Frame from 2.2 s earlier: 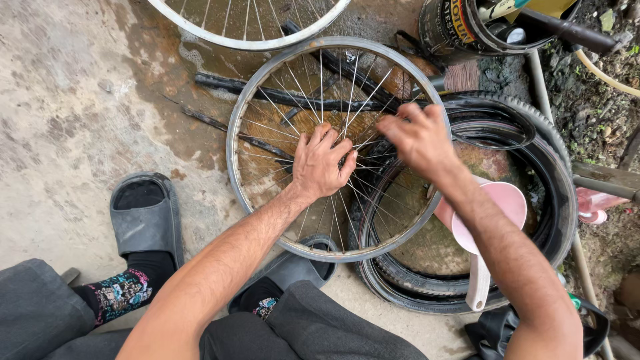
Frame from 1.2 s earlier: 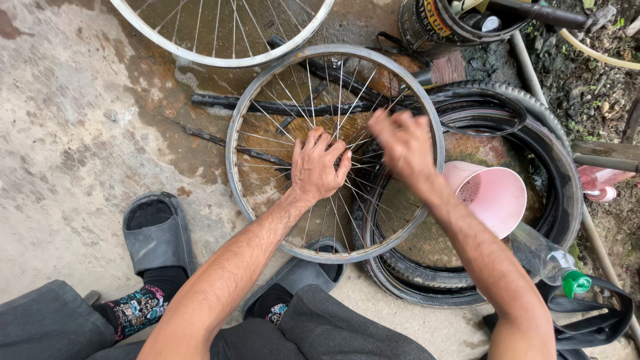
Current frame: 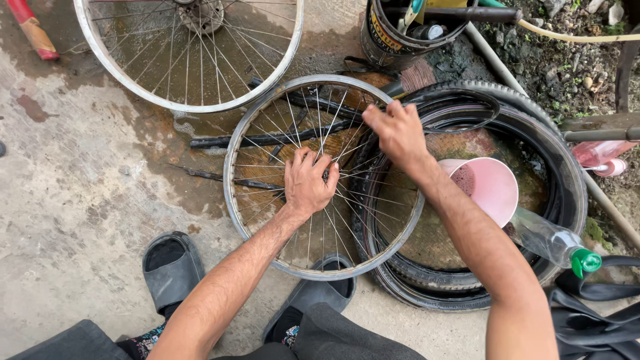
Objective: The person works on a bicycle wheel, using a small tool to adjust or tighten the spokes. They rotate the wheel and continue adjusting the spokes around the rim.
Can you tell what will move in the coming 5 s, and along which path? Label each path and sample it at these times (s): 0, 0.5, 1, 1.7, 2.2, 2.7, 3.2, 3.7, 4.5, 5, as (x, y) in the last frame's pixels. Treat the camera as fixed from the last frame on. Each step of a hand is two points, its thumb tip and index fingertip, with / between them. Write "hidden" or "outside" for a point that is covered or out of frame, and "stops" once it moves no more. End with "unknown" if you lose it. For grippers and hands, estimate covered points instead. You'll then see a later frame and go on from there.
small silver spoked bicycle wheel: (324, 177) (338, 180) (343, 170) (333, 175) (332, 173) (326, 174) (324, 177) stops
small brownish scouring pad: hidden (356, 151) (368, 124) hidden hidden hidden hidden (348, 126) (340, 140) (340, 128)
left hand: (335, 166)/(328, 160) (346, 170)/(339, 152) (369, 125)/(361, 118) (358, 108)/(352, 108) (353, 115)/(349, 115) (353, 110)/(346, 113) (353, 112)/(344, 112) (347, 122)/(339, 127) (335, 145)/(328, 153) (339, 136)/(332, 143)
right hand: (382, 123)/(366, 113) (367, 155)/(363, 146) (403, 138)/(420, 122) (398, 125)/(403, 116) (399, 125)/(401, 116) (394, 126)/(397, 118) (392, 128)/(393, 121) stops

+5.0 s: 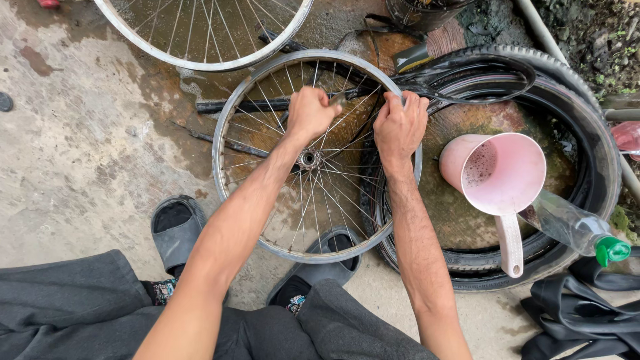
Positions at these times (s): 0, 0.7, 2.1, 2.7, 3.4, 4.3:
small brownish scouring pad: (337, 100) (351, 72) (350, 81) (353, 83) hidden (347, 87)
left hand: (336, 109)/(328, 117) (352, 79)/(341, 85) (347, 84)/(349, 71) (351, 87)/(354, 76) (339, 112)/(340, 103) (344, 92)/(347, 86)

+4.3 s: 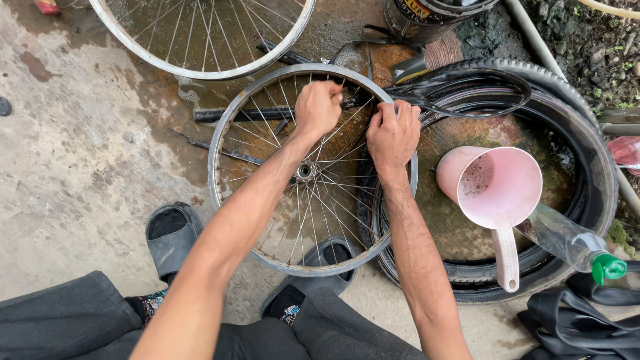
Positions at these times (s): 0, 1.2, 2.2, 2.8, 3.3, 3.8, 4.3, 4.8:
left hand: (337, 97)/(340, 91) (324, 93)/(325, 90) (339, 80)/(338, 77) (336, 91)/(340, 91) (340, 78)/(349, 83) (339, 79)/(342, 76) (338, 88)/(344, 85) (340, 89)/(344, 88)

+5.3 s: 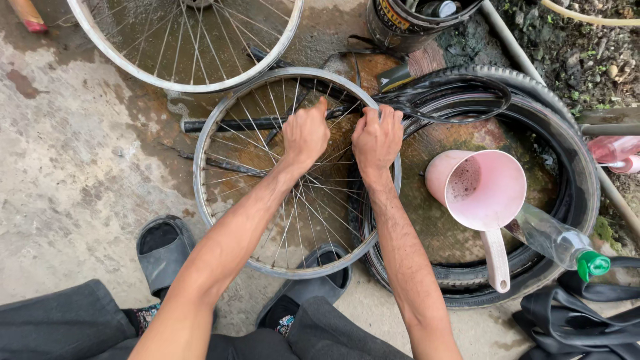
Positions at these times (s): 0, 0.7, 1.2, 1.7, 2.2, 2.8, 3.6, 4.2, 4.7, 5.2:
small brownish scouring pad: (313, 100) hidden hidden hidden (318, 100) hidden hidden (333, 93) (335, 90) (322, 108)
left hand: (321, 112)/(323, 101) (324, 104)/(327, 95) (331, 96)/(331, 89) (313, 128)/(319, 120) (317, 116)/(326, 96) (329, 93)/(331, 81) (332, 98)/(329, 82) (329, 89)/(329, 86) (333, 84)/(338, 85) (323, 102)/(330, 105)

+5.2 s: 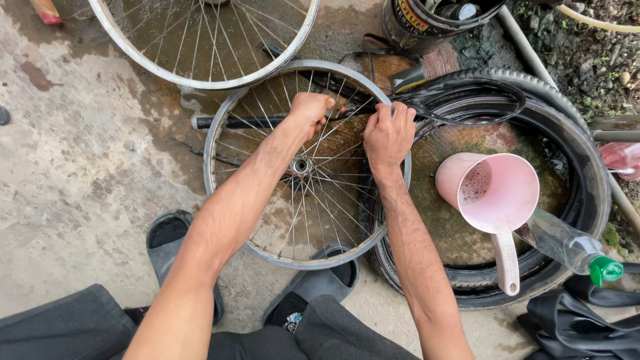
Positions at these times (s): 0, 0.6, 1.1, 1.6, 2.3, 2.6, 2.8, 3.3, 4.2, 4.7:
small silver spoked bicycle wheel: (306, 164) (305, 163) (303, 167) (311, 172) (325, 210) (338, 222) (341, 229) (314, 178) (310, 141) (314, 142)
small brownish scouring pad: (331, 108) (339, 90) (337, 94) (318, 124) hidden hidden hidden (380, 140) hidden hidden
left hand: (332, 102)/(339, 105) (335, 88)/(344, 91) (332, 88)/(342, 90) (310, 126)/(310, 121) (420, 188)/(417, 176) (439, 203)/(432, 191) (411, 187)/(406, 174) (314, 139)/(313, 115) (329, 121)/(322, 58) (330, 122)/(324, 59)
right hand: (378, 112)/(380, 109) (375, 112)/(377, 109) (374, 111)/(377, 108) (376, 114)/(377, 109) (492, 185)/(488, 179) (463, 192)/(458, 188) (464, 191)/(459, 190) (399, 149)/(384, 138) (335, 93)/(336, 73) (336, 98)/(340, 79)

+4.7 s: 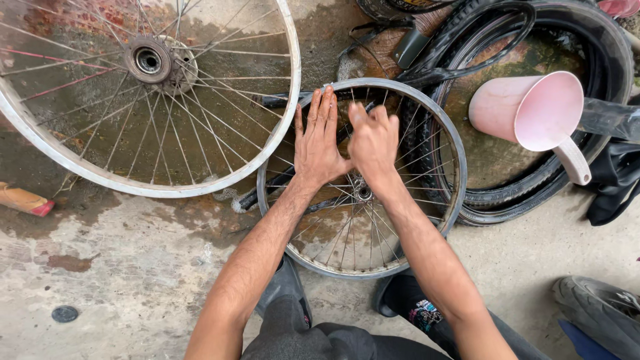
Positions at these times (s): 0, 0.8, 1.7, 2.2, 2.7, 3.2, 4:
right hand: (360, 127)/(356, 107) (357, 112)/(352, 99) (351, 118)/(358, 97) (353, 127)/(360, 111) (356, 134)/(360, 112) (362, 121)/(357, 107) (359, 105)/(355, 92)

